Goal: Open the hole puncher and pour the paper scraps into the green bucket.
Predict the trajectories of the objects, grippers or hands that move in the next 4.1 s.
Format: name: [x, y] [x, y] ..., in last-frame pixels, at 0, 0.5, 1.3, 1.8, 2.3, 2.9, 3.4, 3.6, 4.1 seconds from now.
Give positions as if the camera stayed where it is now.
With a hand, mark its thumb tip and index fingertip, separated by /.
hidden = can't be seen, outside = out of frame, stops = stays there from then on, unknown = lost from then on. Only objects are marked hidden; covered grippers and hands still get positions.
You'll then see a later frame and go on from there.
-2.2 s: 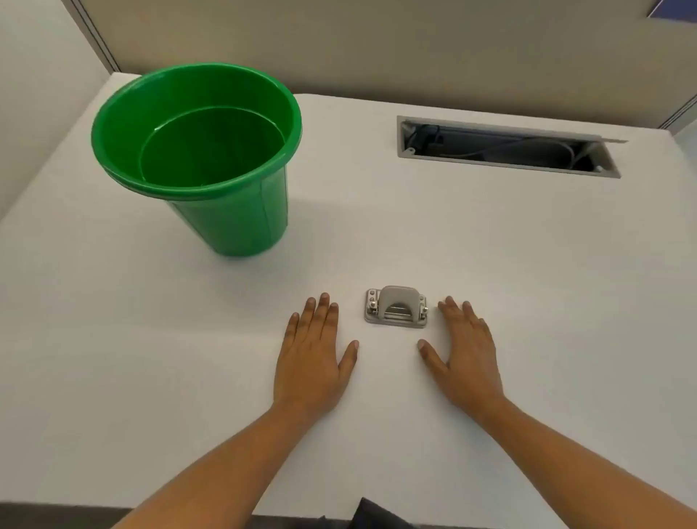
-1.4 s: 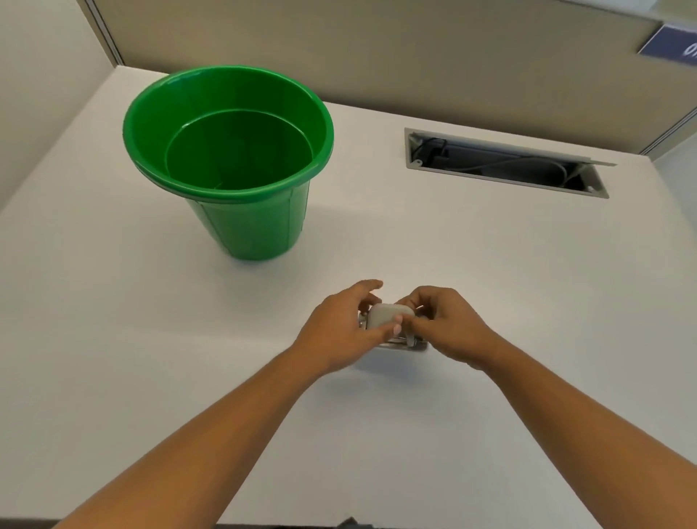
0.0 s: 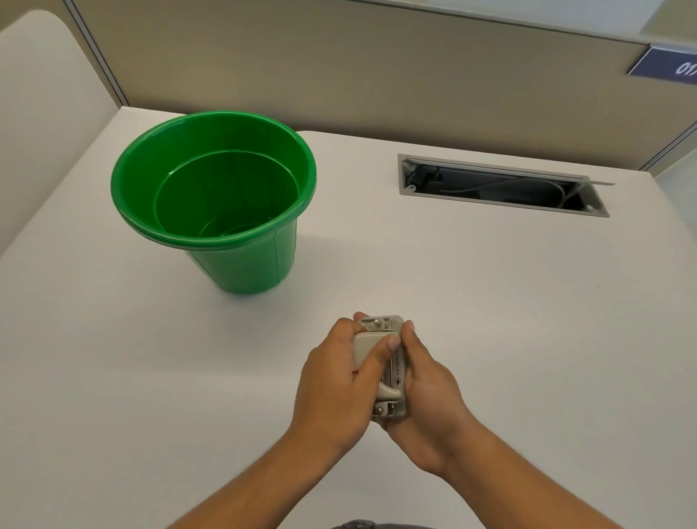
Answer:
grey metal hole puncher: [381, 365] [394, 373] [385, 348] [387, 347] [381, 342] [375, 328] [371, 327] [386, 333] [376, 337]
left hand: [395, 333]/[382, 339] [408, 338]/[394, 337] [398, 308]/[386, 320] [395, 309]/[386, 321] [386, 305]/[379, 315] [379, 288]/[369, 301] [375, 285]/[367, 299] [392, 295]/[383, 302] [340, 280]/[372, 304]
right hand: [408, 323]/[359, 323] [417, 331]/[364, 333] [411, 322]/[364, 323] [413, 320]/[367, 318] [406, 314]/[360, 315] [394, 338]/[355, 324] [394, 363]/[348, 326] [409, 300]/[358, 302] [398, 304]/[350, 311]

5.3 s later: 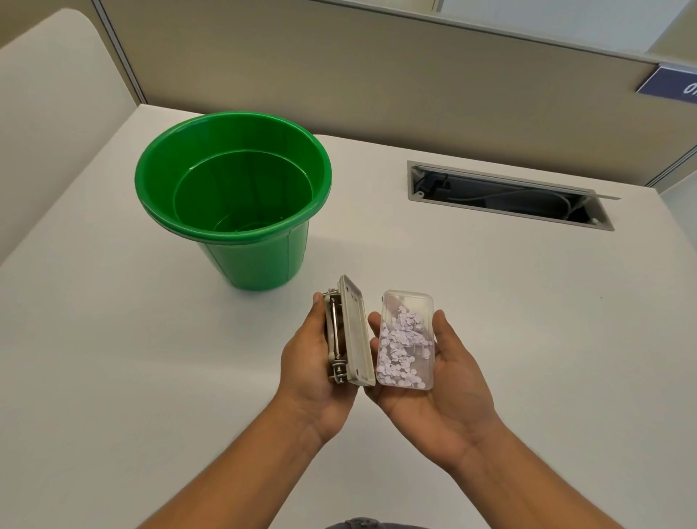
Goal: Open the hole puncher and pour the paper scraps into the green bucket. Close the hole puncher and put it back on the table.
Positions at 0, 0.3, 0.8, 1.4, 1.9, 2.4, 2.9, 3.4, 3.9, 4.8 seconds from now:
grey metal hole puncher: [350, 332] [340, 334] [299, 332] [263, 348] [257, 336] [261, 341] [251, 355] [258, 344] [344, 359] [490, 412]
translucent plastic puncher tray: [406, 339] [399, 341] [378, 325] [306, 137] [237, 142] [251, 154] [255, 160] [309, 92] [418, 323] hidden
white paper scraps: [403, 350] [397, 352] [381, 335] [316, 155] [248, 226] [248, 226] [248, 226] [248, 226] [248, 226] hidden
left hand: [327, 290]/[361, 293] [317, 294]/[353, 296] [275, 299]/[309, 300] [235, 308]/[267, 325] [232, 297]/[261, 320] [232, 303]/[268, 317] [221, 314]/[256, 322] [235, 306]/[262, 312] [315, 304]/[359, 317] [481, 352]/[478, 381]
right hand: [430, 307]/[379, 304] [421, 309]/[374, 308] [393, 295]/[343, 290] [316, 109]/[266, 112] [228, 147]/[244, 165] [231, 143]/[230, 145] [237, 175]/[254, 141] [311, 71]/[311, 78] [448, 303]/[407, 286] [512, 389]/[463, 381]

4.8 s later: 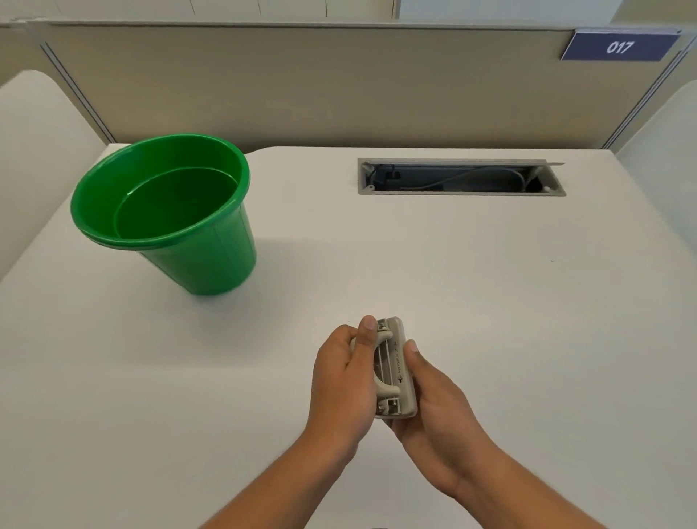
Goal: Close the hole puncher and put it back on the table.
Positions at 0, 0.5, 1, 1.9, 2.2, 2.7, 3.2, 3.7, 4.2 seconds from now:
grey metal hole puncher: [389, 368] [366, 362] [366, 360] [374, 363] [373, 361] [358, 372] [361, 350] [356, 344] [354, 341]
left hand: [371, 313]/[383, 343] [356, 308]/[358, 344] [343, 330]/[349, 338] [357, 337]/[371, 348] [354, 330]/[369, 320] [365, 332]/[377, 324] [337, 334]/[346, 335] [334, 327]/[343, 320] [317, 312]/[346, 318]
right hand: [406, 344]/[367, 344] [381, 334]/[343, 342] [386, 336]/[349, 335] [388, 342]/[365, 344] [381, 341]/[367, 341] [374, 331]/[362, 325] [394, 324]/[370, 333] [378, 329]/[375, 333] [381, 326]/[387, 338]

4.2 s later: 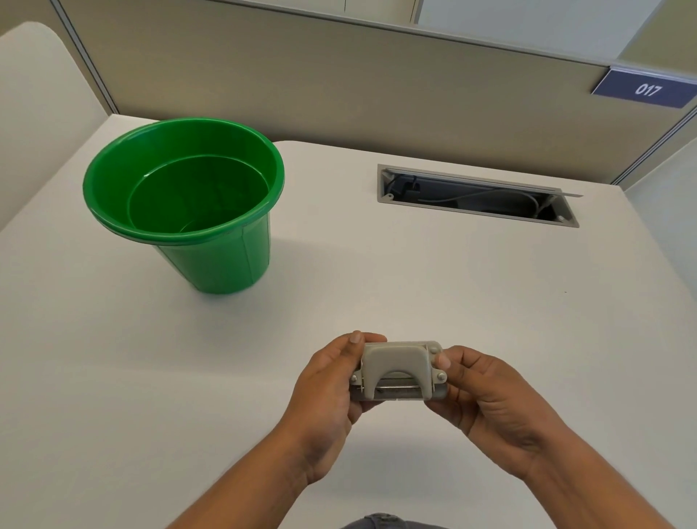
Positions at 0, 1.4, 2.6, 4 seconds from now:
grey metal hole puncher: [397, 371] [403, 369] [382, 337] [380, 340]
left hand: [356, 334]/[386, 342] [368, 355]/[381, 337] [359, 325]/[350, 346] [339, 343]/[336, 314]
right hand: [436, 361]/[433, 371] [430, 397]/[419, 372] [406, 346]/[403, 335] [427, 350]/[420, 321]

